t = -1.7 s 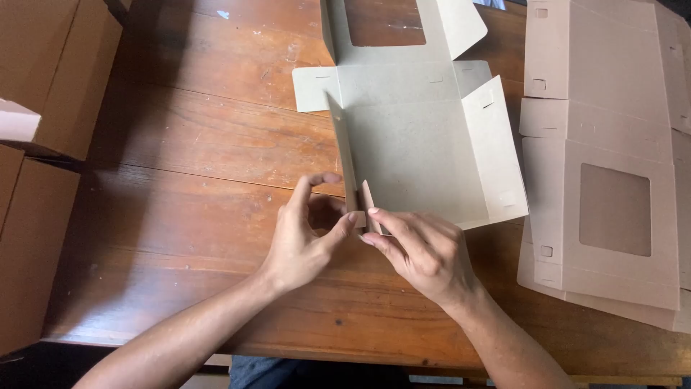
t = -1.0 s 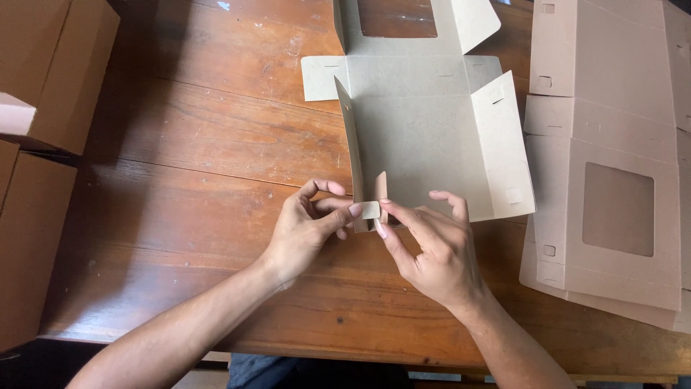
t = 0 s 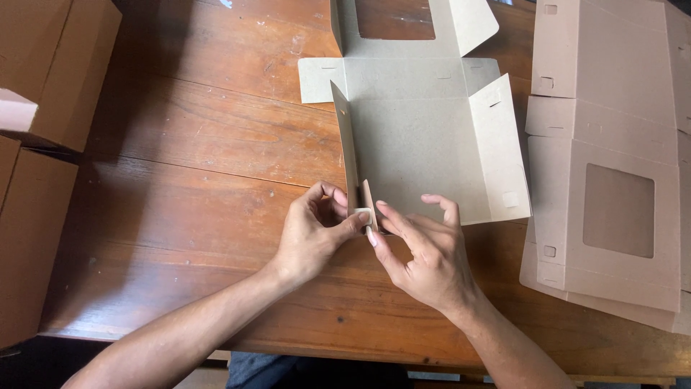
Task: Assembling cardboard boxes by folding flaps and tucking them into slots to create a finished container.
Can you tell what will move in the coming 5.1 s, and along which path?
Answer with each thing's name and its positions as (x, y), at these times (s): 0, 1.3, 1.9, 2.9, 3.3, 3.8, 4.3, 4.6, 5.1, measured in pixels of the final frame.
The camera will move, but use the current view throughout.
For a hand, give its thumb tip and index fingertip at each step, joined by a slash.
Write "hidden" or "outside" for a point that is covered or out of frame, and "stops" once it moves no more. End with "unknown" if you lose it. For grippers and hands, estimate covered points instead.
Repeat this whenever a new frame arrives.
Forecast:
windowed cardboard box: (409, 106) (407, 103) (406, 103) (400, 114) (407, 123) (407, 124) (388, 120) (379, 120) (367, 128)
left hand: (368, 218)/(350, 206) (359, 208)/(356, 200) (362, 211)/(358, 202) (281, 159)/(279, 150) (277, 163)/(281, 157) (274, 161)/(276, 161) (250, 190)/(238, 199) (239, 199)/(210, 205) (253, 226)/(226, 238)
right hand: (372, 232)/(375, 206) (379, 232)/(374, 207) (370, 238)/(373, 209) (378, 244)/(380, 240) (359, 258)/(366, 265) (353, 260)/(355, 257) (350, 274)/(350, 267) (350, 278)/(351, 274) (426, 313)/(404, 254)

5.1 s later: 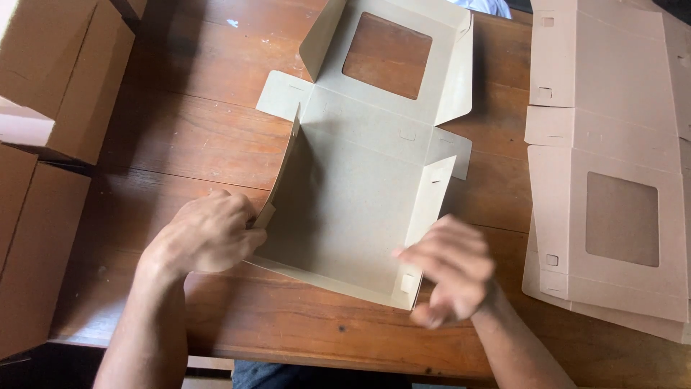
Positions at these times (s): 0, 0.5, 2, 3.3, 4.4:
windowed cardboard box: (366, 138) (371, 140) (366, 123) (365, 123) (362, 129)
left hand: (253, 234)/(227, 246) (240, 140)/(227, 166) (283, 78)/(276, 66) (298, 92)/(275, 57) (286, 114)/(307, 66)
right hand: (419, 319)/(400, 261) (459, 177)/(489, 140) (465, 123)/(490, 106) (449, 133)/(473, 108) (455, 147)/(466, 94)

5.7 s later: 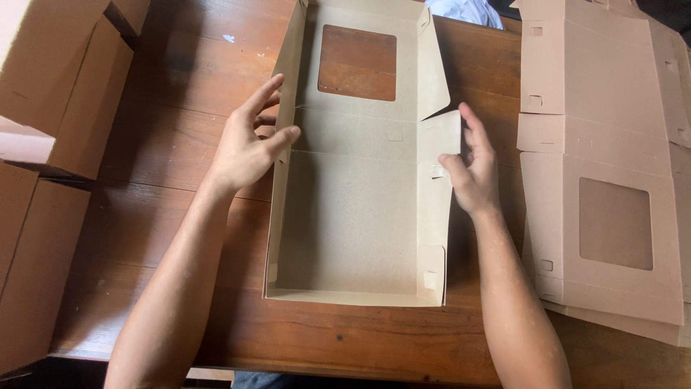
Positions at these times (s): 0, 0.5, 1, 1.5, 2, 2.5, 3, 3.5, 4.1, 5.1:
windowed cardboard box: (357, 140) (357, 144) (364, 149) (363, 153) (362, 157) (358, 148) (358, 144) (320, 154) (309, 158) (311, 167)
left hand: (289, 137)/(281, 79) (277, 143)/(296, 92) (323, 143)/(301, 96) (302, 218)/(298, 139) (290, 187)/(282, 182) (275, 163)/(271, 143) (279, 147)/(273, 130) (368, 220)/(355, 188) (374, 178)/(374, 171) (376, 190)/(374, 181)
right hand: (444, 158)/(459, 108) (442, 169)/(452, 105) (423, 163)/(441, 119) (427, 153)/(446, 165) (444, 163)/(451, 187) (437, 174)/(464, 169) (432, 166)/(435, 165) (392, 181)/(399, 162) (381, 213)/(387, 163) (393, 192)/(390, 169)

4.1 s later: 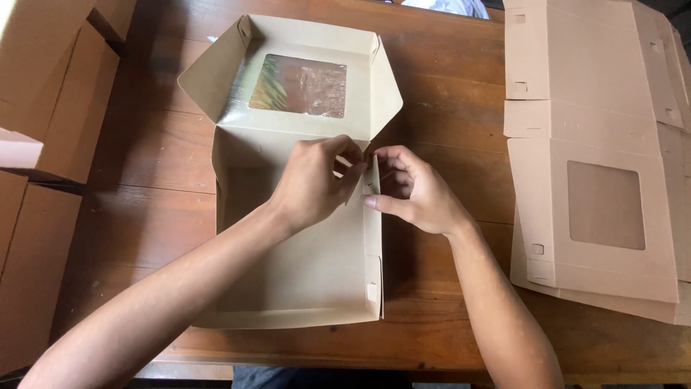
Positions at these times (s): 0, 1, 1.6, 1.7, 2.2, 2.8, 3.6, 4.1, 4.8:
windowed cardboard box: (294, 151) (296, 160) (291, 160) (291, 160) (292, 162) (306, 163) (345, 150) (348, 146) (358, 152)
left hand: (359, 169)/(359, 161) (361, 180)/(360, 171) (362, 186)/(363, 177) (361, 187)/(362, 178) (368, 205)/(373, 182) (335, 216)/(340, 183) (266, 153)/(270, 140) (271, 155)/(272, 140) (275, 165)/(279, 144)
right hand: (367, 203)/(372, 154) (378, 181)/(375, 159) (375, 181)/(374, 160) (375, 181)/(375, 159) (384, 170)/(379, 156) (380, 176)/(389, 158) (421, 152)/(430, 139) (431, 152)/(431, 140) (430, 164)/(445, 149)

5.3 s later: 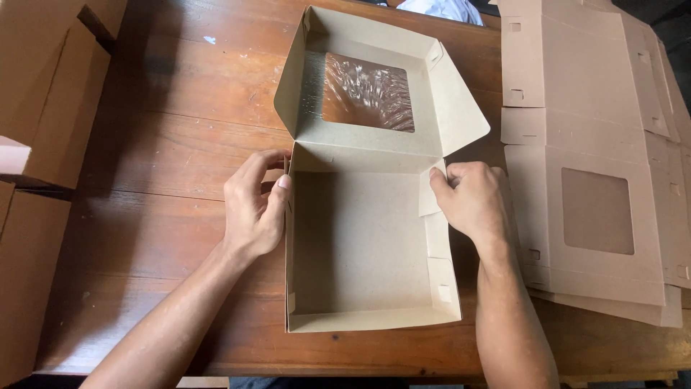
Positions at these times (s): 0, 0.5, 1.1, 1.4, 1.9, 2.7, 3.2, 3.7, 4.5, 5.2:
windowed cardboard box: (367, 164) (375, 170) (375, 167) (398, 186) (412, 217) (411, 217) stops
left hand: (284, 175)/(290, 154) (297, 187)/(293, 151) (309, 193)/(294, 163) (324, 211)/(317, 178) (357, 239)/(344, 198) (325, 210)/(326, 212) (323, 208)/(329, 212) (326, 213)/(327, 218) (329, 220)/(323, 226) (331, 221)/(326, 225)
right hand: (438, 172)/(448, 200) (441, 186)/(453, 217) (441, 166)/(465, 179) (379, 236)/(377, 201) (341, 219)/(354, 223) (351, 231)/(350, 216) (349, 235)/(350, 214) (345, 236)/(347, 218) (342, 246)/(343, 215) (343, 249)/(340, 219)

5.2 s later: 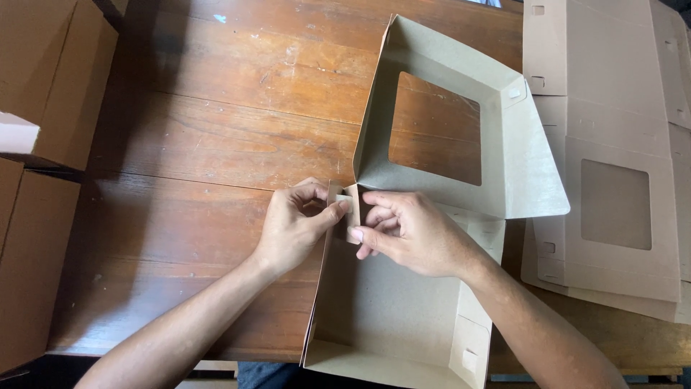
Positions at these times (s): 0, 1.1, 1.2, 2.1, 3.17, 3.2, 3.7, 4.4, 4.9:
right hand: (357, 236)/(353, 206) (360, 234)/(358, 219) (359, 234)/(355, 214) (349, 226)/(354, 211) (344, 240)/(351, 197) (344, 240)/(351, 196) (339, 226)/(347, 195) (337, 226)/(354, 189) (333, 230)/(348, 192)

